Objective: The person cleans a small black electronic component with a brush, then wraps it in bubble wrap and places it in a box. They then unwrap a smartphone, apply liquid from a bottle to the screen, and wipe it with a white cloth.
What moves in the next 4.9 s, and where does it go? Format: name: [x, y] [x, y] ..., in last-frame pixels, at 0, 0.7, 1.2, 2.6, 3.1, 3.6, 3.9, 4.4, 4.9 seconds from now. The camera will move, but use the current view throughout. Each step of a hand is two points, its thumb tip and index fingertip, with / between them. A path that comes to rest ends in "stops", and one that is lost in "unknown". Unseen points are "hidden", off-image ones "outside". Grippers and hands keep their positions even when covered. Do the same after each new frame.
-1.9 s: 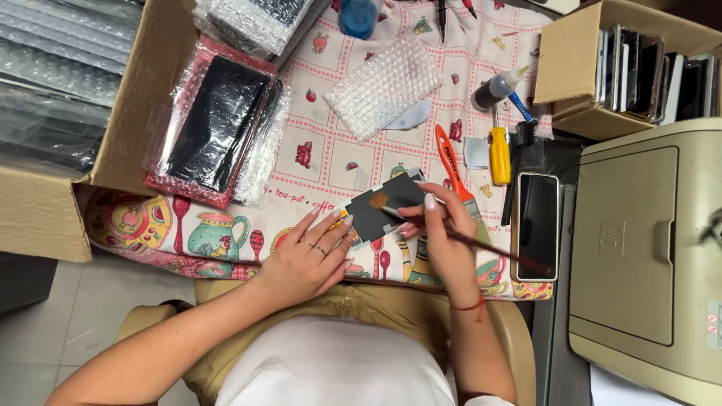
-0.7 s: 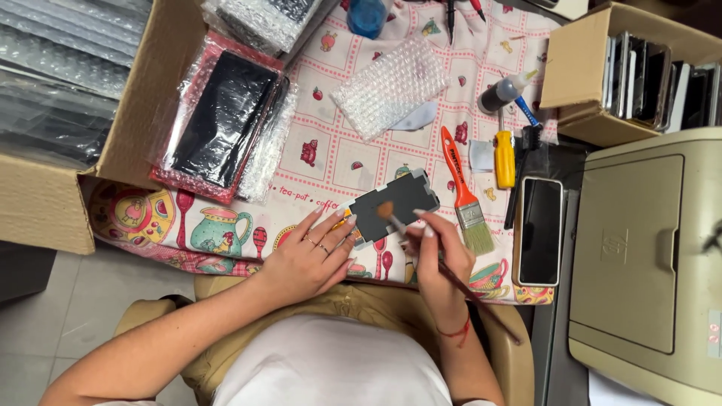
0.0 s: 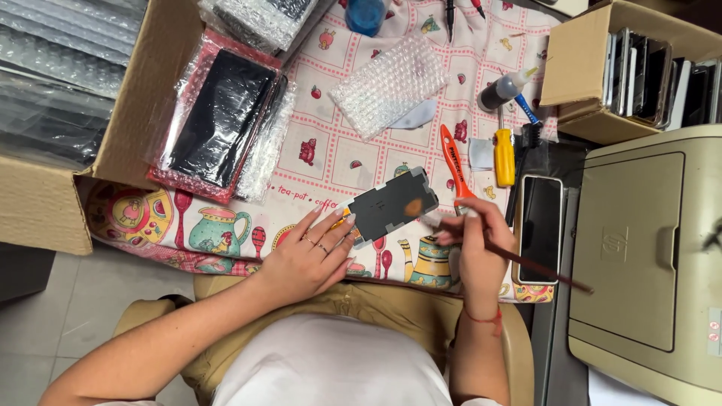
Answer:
thin long-handled brown brush: [500, 250] [471, 236] [461, 232] [439, 274] [434, 263] [475, 270] [378, 212] [424, 174] [400, 188]
black phone screen panel: [393, 205] [389, 205] [389, 204] [391, 202] [390, 200] [390, 201] [390, 195] [379, 203] [375, 206]
left hand: [354, 260]/[355, 237] [353, 259]/[353, 236] [354, 259]/[355, 236] [349, 255]/[356, 219] [358, 266]/[367, 221] [356, 273]/[364, 228] [357, 272]/[367, 231] [359, 274]/[352, 243] [357, 272]/[352, 243]
right hand: [470, 217]/[456, 203] [466, 205]/[451, 194] [436, 200]/[419, 197] [408, 240]/[388, 241] [418, 222]/[398, 218] [459, 223]/[458, 208] [384, 212]/[380, 204] [401, 180]/[394, 190] [390, 180]/[384, 188]

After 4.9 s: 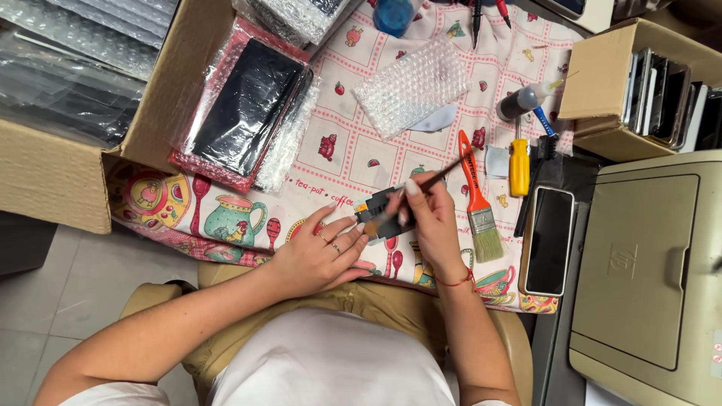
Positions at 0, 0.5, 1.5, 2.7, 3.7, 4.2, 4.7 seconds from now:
thin long-handled brown brush: [420, 189] [425, 197] [452, 203] [443, 228] [439, 217] [450, 216] [470, 210]
black phone screen panel: [393, 206] [397, 205] [401, 192] stops
right hand: [410, 182]/[403, 189] [400, 191]/[392, 198] [409, 201]/[396, 210] [402, 220]/[391, 226] [410, 224]/[395, 235] [410, 225]/[398, 236] [443, 208]/[425, 216]

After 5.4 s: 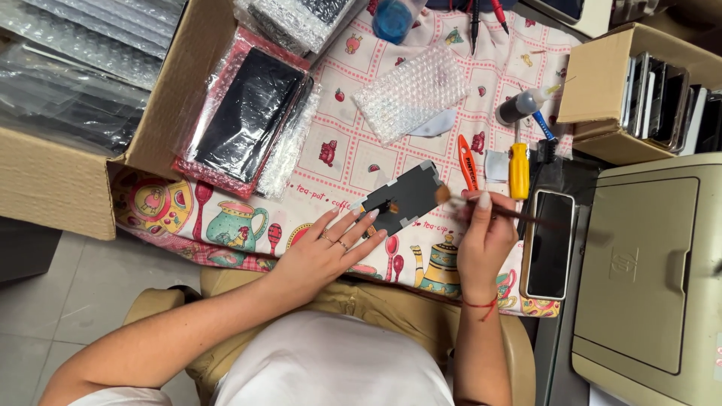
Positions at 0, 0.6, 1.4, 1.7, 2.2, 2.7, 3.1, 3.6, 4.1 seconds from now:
thin long-handled brown brush: [502, 211] [436, 219] [489, 214] [446, 204] [470, 164] [496, 145] [504, 140] [494, 157] [477, 193]
left hand: [343, 263]/[379, 233] [335, 249]/[381, 234] [338, 250]/[374, 234] [341, 249]/[381, 232] [351, 272]/[393, 223] [370, 281]/[395, 223] stops
right hand: [488, 196]/[472, 198] [398, 210]/[389, 215] [454, 210]/[430, 213] [435, 194]/[420, 198] [436, 168]/[427, 178] [462, 148]/[449, 161] [472, 147]/[461, 160] [477, 156]/[470, 167] [442, 196]/[430, 207]

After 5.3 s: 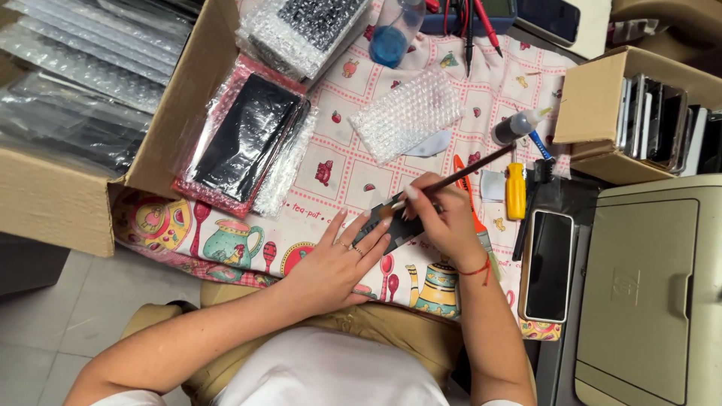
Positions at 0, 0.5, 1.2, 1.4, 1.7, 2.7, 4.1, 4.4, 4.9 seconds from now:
thin long-handled brown brush: [446, 182] [455, 178] [433, 194] [429, 200] [431, 191] [473, 159] [441, 221] [463, 211] [480, 217]
black phone screen panel: [400, 223] [396, 223] [389, 221] [388, 217] [387, 220] [400, 219] [393, 235] stops
left hand: [365, 297]/[387, 239] [362, 298]/[387, 239] [363, 297]/[388, 237] [363, 297]/[385, 240] [363, 298]/[387, 239] [366, 301]/[389, 240] [371, 279]/[381, 234] [374, 283]/[385, 242] [370, 262]/[392, 232]
right hand: [407, 187]/[404, 197] [417, 187]/[409, 193] [392, 208]/[386, 214] [387, 216]/[378, 223] [392, 204]/[384, 211] [445, 170]/[437, 186] [412, 225]/[404, 230] [431, 212]/[423, 216] [449, 208]/[440, 210]

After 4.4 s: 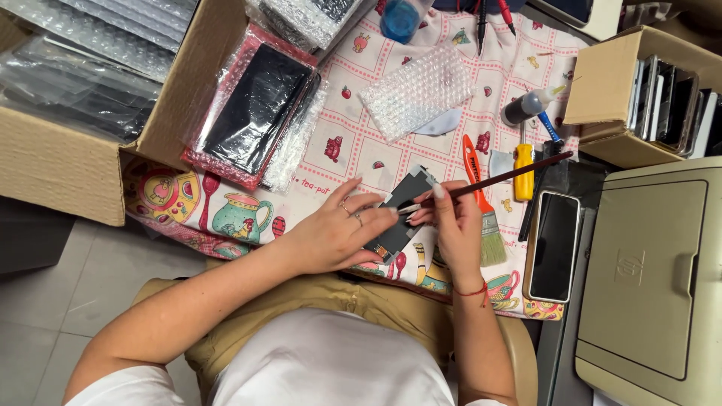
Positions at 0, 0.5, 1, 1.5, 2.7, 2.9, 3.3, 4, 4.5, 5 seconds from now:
thin long-handled brown brush: [474, 186] [490, 192] [490, 219] [474, 238] [445, 249] [456, 259] [469, 244] [492, 236] [461, 221] [498, 216]
left hand: [383, 257]/[395, 216] [379, 237]/[403, 206] [384, 249]/[407, 206] [385, 253]/[406, 208] stops
right hand: [442, 187]/[433, 192] [460, 183]/[450, 186] [455, 198]/[448, 199] [433, 241]/[417, 249] [430, 240]/[419, 238] [419, 252]/[407, 251] [447, 224]/[438, 227] [466, 208]/[452, 204] [448, 207]/[436, 208] [482, 210]/[484, 218]

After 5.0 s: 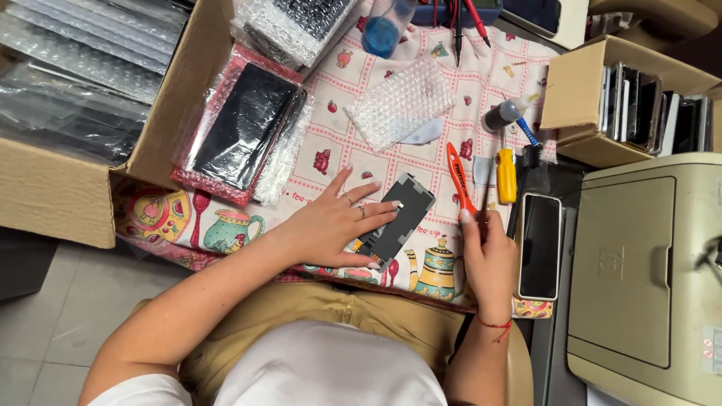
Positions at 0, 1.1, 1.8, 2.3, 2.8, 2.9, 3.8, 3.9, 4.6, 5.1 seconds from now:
thin long-handled brown brush: [485, 220] [486, 193] stops
black phone screen panel: [395, 220] [392, 231] [392, 263] [384, 259] [383, 231] [388, 227] [403, 214] [402, 216] [633, 217] [579, 224]
clear bubble wrap pouch: [398, 103] [398, 103] [398, 103] [398, 103] [398, 103] [398, 103] [398, 103] [421, 95] [455, 177] [452, 193]
left hand: [375, 265]/[393, 216] [371, 297]/[388, 229] [361, 281]/[403, 247] [363, 283]/[400, 237] [367, 220]/[373, 223] [360, 199]/[358, 218] [437, 144]/[428, 58] [427, 135]/[428, 55] [449, 211]/[464, 161] [449, 225]/[465, 178]
right hand: [469, 215]/[473, 223] [398, 233]/[394, 206] [400, 283]/[395, 253] [419, 278]/[390, 253] [403, 249]/[394, 238] [408, 242]/[401, 232] [446, 218]/[433, 215] [446, 219]/[434, 219] [717, 256]/[684, 308] [651, 232]/[649, 283]

